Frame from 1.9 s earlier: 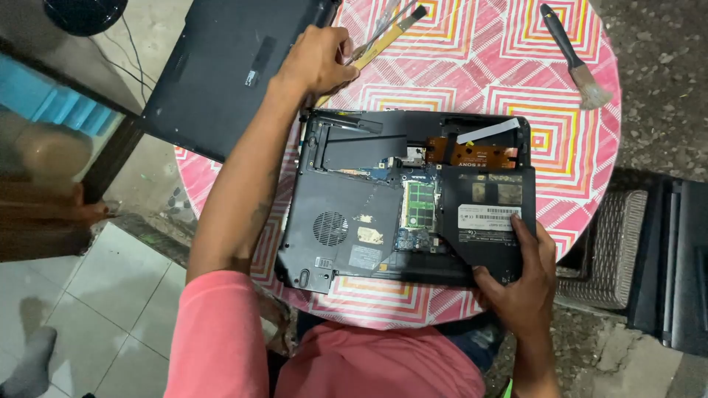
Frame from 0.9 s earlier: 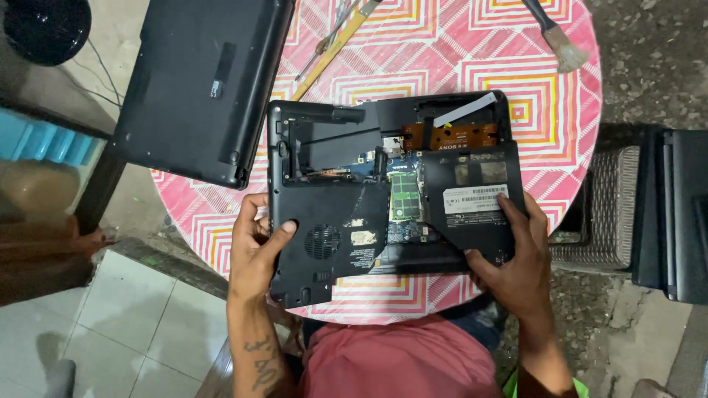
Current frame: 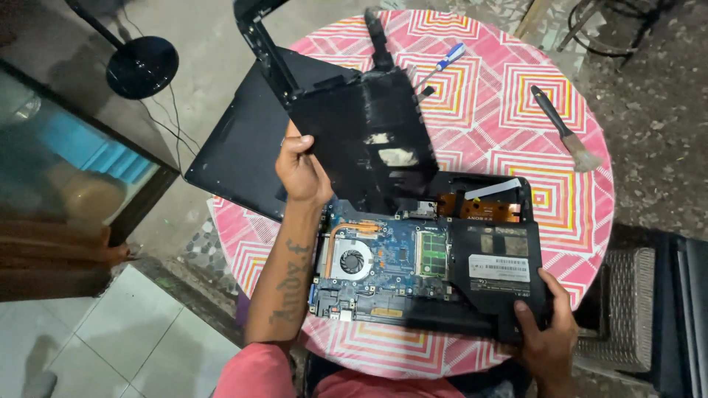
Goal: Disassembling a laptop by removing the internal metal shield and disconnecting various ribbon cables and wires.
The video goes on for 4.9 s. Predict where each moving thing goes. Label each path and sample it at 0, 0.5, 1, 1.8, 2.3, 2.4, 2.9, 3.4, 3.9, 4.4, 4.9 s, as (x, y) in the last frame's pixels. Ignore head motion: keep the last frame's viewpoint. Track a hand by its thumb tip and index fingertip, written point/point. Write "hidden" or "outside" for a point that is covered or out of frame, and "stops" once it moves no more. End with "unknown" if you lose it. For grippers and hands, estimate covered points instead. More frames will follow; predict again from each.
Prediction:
black laptop casing piece with round vent: (354, 133) (291, 167) (265, 159) (267, 155) (297, 165) (337, 177) (344, 182) (344, 180) (341, 181) stops
small black cover plate: (382, 200) (382, 200) (382, 200) (372, 196) (402, 135) (426, 117) (437, 135) (446, 132) (453, 136) (460, 131) (454, 129)
left hand: (307, 142)/(316, 99) (310, 156)/(343, 145) (287, 150)/(315, 117) (281, 151)/(324, 120) (297, 145)/(327, 133) (314, 146)/(326, 130) (318, 153)/(319, 141) (316, 152)/(317, 137) (314, 152)/(317, 136) (309, 152)/(315, 136) (306, 149)/(307, 142)
right hand: (519, 309)/(541, 275) (526, 314)/(542, 279) (527, 310)/(544, 274) (390, 221)/(381, 167) (407, 175)/(413, 124) (422, 162)/(435, 104) (447, 169)/(447, 110) (464, 134)/(474, 101) (472, 127)/(481, 109) (470, 135)/(480, 120) (420, 206)/(418, 170)

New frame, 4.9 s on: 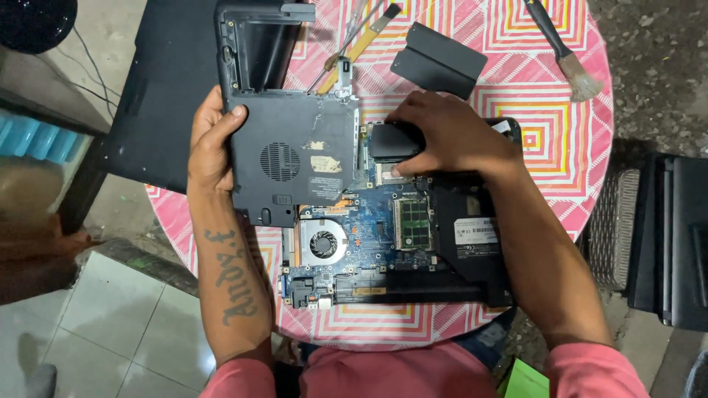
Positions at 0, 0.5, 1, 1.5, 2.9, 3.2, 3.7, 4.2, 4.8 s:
black laptop casing piece with round vent: (292, 144) (295, 142) (296, 145) (290, 141) (319, 262) (317, 260) (339, 262) (48, 61) (172, 73)
left hand: (241, 109)/(241, 96) (242, 112)/(242, 95) (239, 112)/(239, 102) (222, 109)/(227, 91) (264, 271)/(241, 231) (260, 276)/(239, 233) (293, 299)/(288, 269) (107, 136)/(5, 88) (268, 75)/(242, 34)
right hand: (399, 170)/(393, 121) (399, 157)/(391, 121) (397, 139)/(386, 108) (384, 126)/(370, 96) (351, 281)/(367, 230) (363, 276)/(367, 240) (403, 261)/(417, 230) (398, 279)/(404, 253) (400, 293)/(402, 288)

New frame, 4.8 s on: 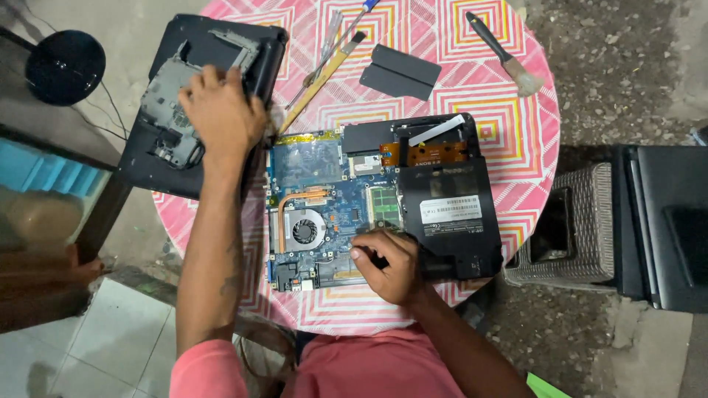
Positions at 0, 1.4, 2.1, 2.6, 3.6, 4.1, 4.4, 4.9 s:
black laptop casing piece with round vent: (183, 99) (197, 111) stops
small black cover plate: (399, 73) (177, 98) (189, 112) stops
opened laptop with blue motherboard: (378, 205) (378, 205) (376, 206) (369, 205) (360, 210) (353, 208) (353, 210) (362, 216)
left hand: (252, 97)/(233, 69) (148, 104)/(143, 97) (349, 158)/(353, 120) (350, 155)/(356, 119) (347, 160)/(351, 124) (355, 158)/(347, 124) stops
right hand: (355, 251)/(355, 245) (370, 252)/(371, 246) (466, 243)/(481, 221) (486, 243)/(494, 228) (479, 281)/(496, 258) (457, 284)/(485, 251) (457, 285)/(485, 253) (451, 287)/(493, 244)

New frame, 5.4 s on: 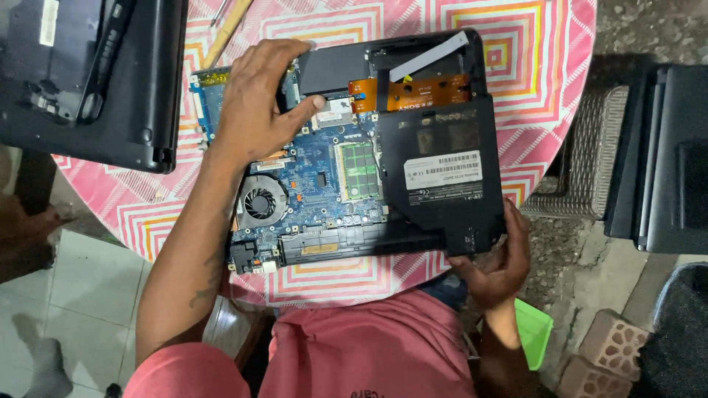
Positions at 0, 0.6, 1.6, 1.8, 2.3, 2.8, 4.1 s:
long blue-handled screwdriver: (221, 11) (221, 11) (221, 11) (221, 11) (221, 11) (221, 11) outside
opened laptop with blue motherboard: (348, 164) (345, 168) (352, 167) (353, 163) (355, 157) (339, 151) (346, 158)
left hand: (322, 101)/(310, 46) (324, 100)/(309, 47) (329, 99)/(316, 48) (330, 95)/(317, 42) (332, 100)/(318, 42) (313, 114)/(297, 71) outside
right hand: (448, 257)/(502, 205) (448, 266)/(500, 206) (490, 204)/(505, 190) (522, 132)/(530, 126) (471, 75)/(485, 57) (463, 103)/(471, 77) (479, 69)/(484, 59)

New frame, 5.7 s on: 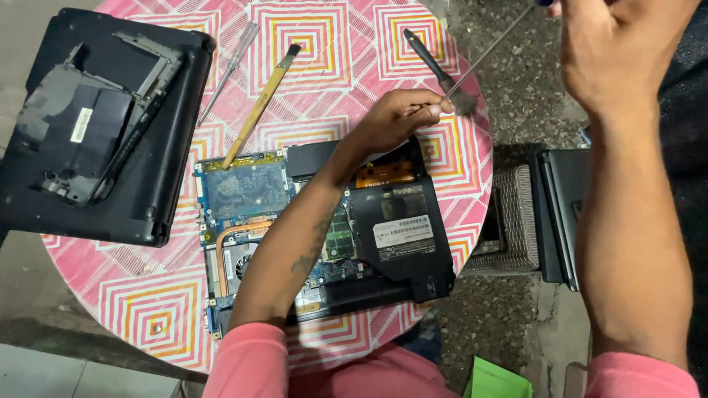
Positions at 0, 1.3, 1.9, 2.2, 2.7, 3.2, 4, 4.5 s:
long blue-handled screwdriver: (489, 52) (483, 58) (518, 66) (504, 64) (500, 63) (498, 47) (479, 41) (474, 42)
left hand: (439, 112)/(452, 113) (417, 94)/(435, 97) (402, 91)/(415, 98) (414, 129)/(428, 120) (414, 130)/(431, 117) (438, 107)/(445, 108) (447, 114)/(445, 105) (449, 114)/(443, 103)

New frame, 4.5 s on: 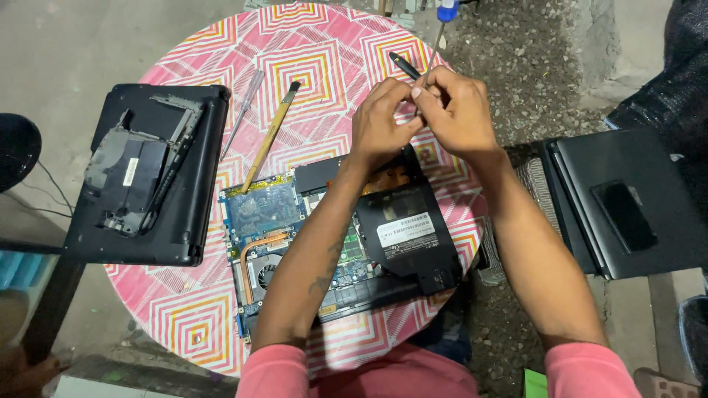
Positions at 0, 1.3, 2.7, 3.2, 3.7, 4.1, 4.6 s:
long blue-handled screwdriver: (434, 53) (472, 79) (493, 225) (496, 231) (492, 227) (494, 217) (487, 201)
black laptop casing piece with white label: (403, 221) (403, 221) (397, 219) (401, 220) (390, 211) (389, 204) (389, 202)
left hand: (417, 115)/(410, 106) (377, 174)/(391, 161) (369, 256)/(358, 244) (369, 253)/(358, 240) (353, 252)/(341, 238) (359, 242)/(338, 230) (369, 236)/(349, 210)
right hand: (420, 95)/(418, 96) (418, 122)/(405, 140) (497, 222)/(479, 218) (496, 224)/(477, 222) (490, 223)/(470, 220) (484, 213)/(465, 209) (475, 196)/(454, 194)

